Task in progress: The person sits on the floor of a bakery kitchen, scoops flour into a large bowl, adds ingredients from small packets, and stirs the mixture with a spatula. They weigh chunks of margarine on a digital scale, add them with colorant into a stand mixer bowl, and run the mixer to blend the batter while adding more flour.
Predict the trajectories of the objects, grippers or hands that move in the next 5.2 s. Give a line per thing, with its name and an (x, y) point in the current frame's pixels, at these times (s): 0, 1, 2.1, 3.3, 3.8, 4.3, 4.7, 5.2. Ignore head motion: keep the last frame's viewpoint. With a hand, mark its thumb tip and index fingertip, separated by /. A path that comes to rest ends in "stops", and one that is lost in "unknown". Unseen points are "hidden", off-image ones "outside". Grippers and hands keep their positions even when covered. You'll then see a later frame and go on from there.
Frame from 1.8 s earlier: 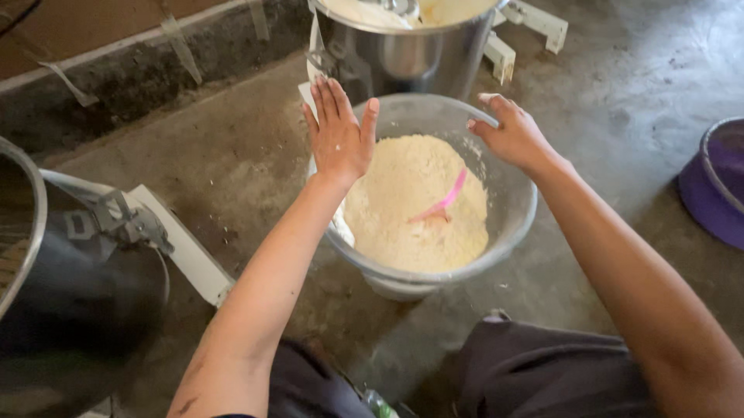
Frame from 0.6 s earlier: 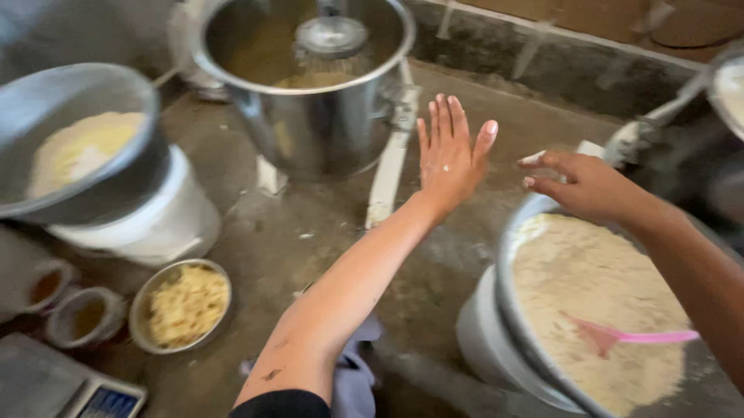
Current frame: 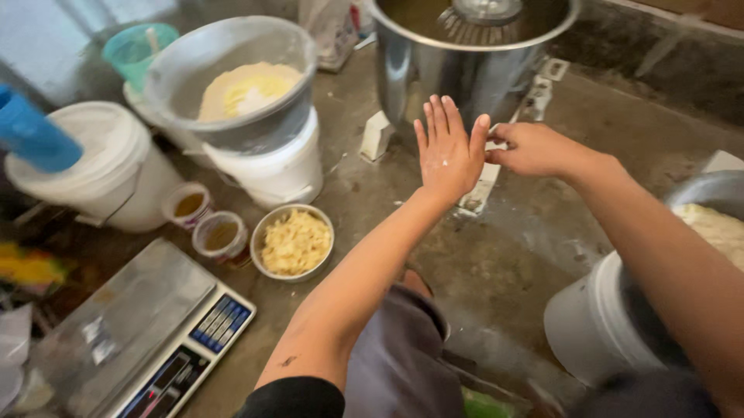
metal bowl of margarine chunks: (292, 243) (291, 246) (240, 281) (63, 363) stops
small clear sachet: (99, 340) (99, 340) (65, 401) outside outside outside outside outside
left hand: (485, 123)/(442, 99) (165, 319)/(126, 326) (73, 387)/(76, 402) outside outside outside outside outside
right hand: (490, 157)/(494, 148) (293, 232)/(294, 219) (287, 266)/(292, 270) outside outside outside outside outside

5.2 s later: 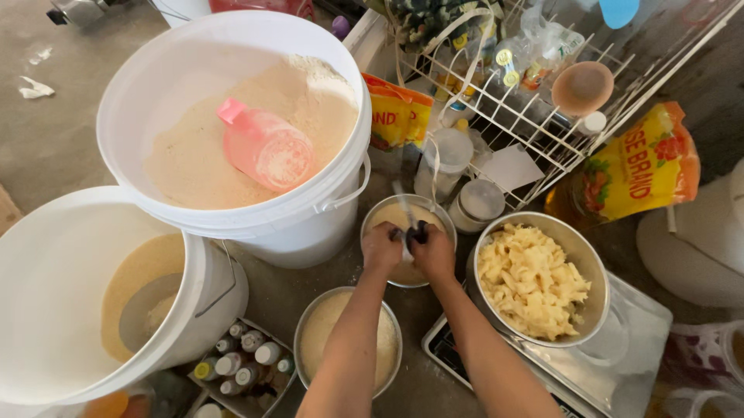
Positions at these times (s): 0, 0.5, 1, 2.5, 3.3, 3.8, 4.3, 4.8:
black-handled scissors: (413, 225) (420, 219) (420, 223) (272, 360) hidden hidden hidden hidden
left hand: (402, 233)/(400, 228) (411, 245)/(410, 234) (402, 240)/(406, 234) (69, 387)/(74, 380) outside outside outside unknown
right hand: (413, 238)/(418, 237) (421, 231)/(424, 235) (422, 234)/(418, 238) (277, 365)/(285, 355) outside outside outside outside

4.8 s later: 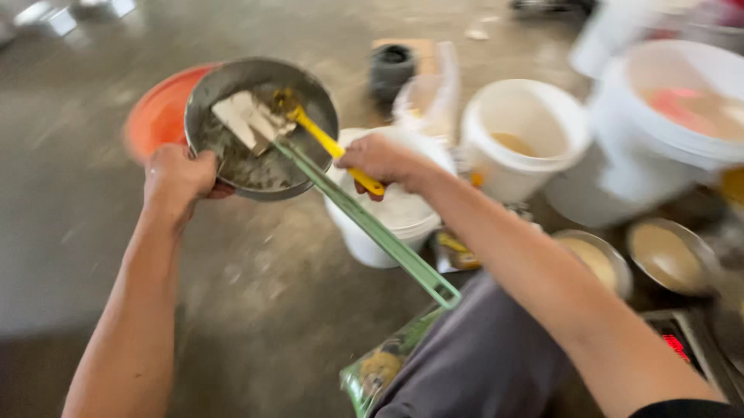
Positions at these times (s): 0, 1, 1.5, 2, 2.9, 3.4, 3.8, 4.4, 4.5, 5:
dark greasy metal pan: (262, 128) outside outside outside outside stops
long green-handled spatula: (331, 192) outside outside outside outside stops
yellow spatula: (325, 142) outside outside outside outside outside outside outside outside outside
left hand: (217, 153)/(222, 164) outside outside outside outside outside (715, 324)/(691, 319) outside/(730, 329) outside/(741, 335) outside
right hand: (338, 162)/(347, 173) outside outside outside outside outside outside outside outside outside

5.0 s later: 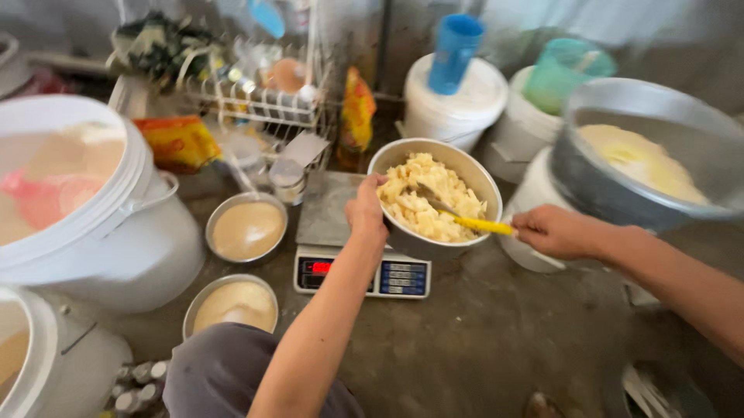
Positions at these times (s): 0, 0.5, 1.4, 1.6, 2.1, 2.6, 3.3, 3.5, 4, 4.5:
metal bowl of margarine chunks: (434, 196) (658, 274) hidden hidden hidden hidden hidden hidden hidden hidden
yellow spatula: (474, 223) outside hidden hidden hidden hidden hidden hidden hidden hidden
left hand: (380, 175)/(384, 185) (630, 217)/(610, 235) unknown
right hand: (518, 237)/(520, 240) outside/(706, 417) unknown

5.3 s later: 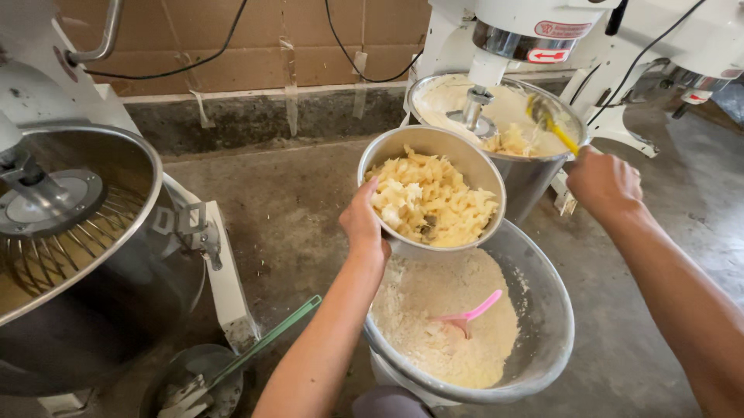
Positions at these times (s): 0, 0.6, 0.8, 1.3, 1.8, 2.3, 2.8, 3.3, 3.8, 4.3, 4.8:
metal bowl of margarine chunks: (431, 189) (412, 217) (391, 220) (346, 224) outside hidden outside hidden hidden hidden hidden
yellow spatula: (561, 136) (487, 234) (462, 253) (426, 267) (82, 346) outside outside outside outside outside outside
left hand: (374, 180)/(381, 184) (346, 189)/(355, 190) (323, 196)/(330, 194) (270, 226)/(281, 218) outside unknown
right hand: (578, 171)/(585, 162) (528, 239)/(539, 238) (496, 259)/(502, 257) (439, 264)/(456, 283) (95, 328)/(143, 333) outside outside outside outside outside outside

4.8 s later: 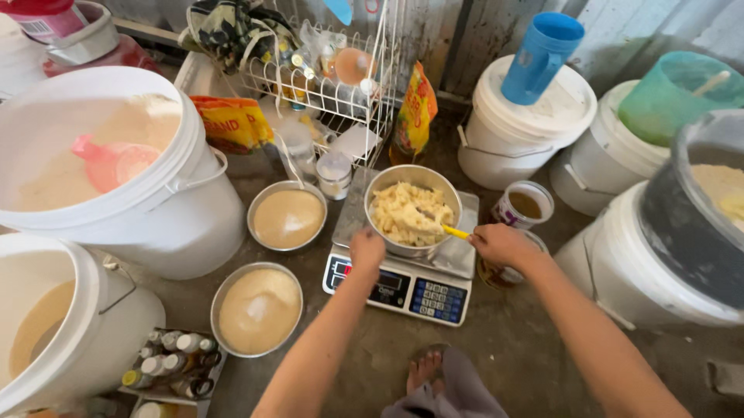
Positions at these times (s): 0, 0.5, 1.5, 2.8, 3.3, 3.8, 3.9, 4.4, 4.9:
yellow spatula: (456, 232) (446, 241) (454, 240) (579, 246) hidden hidden hidden hidden hidden
left hand: (381, 236)/(380, 229) (388, 248)/(395, 242) (355, 221)/(354, 207) (448, 158)/(455, 149) outside unknown
right hand: (471, 240)/(481, 245) (459, 245)/(467, 250) (463, 246)/(461, 261) (594, 257)/(578, 277) unknown

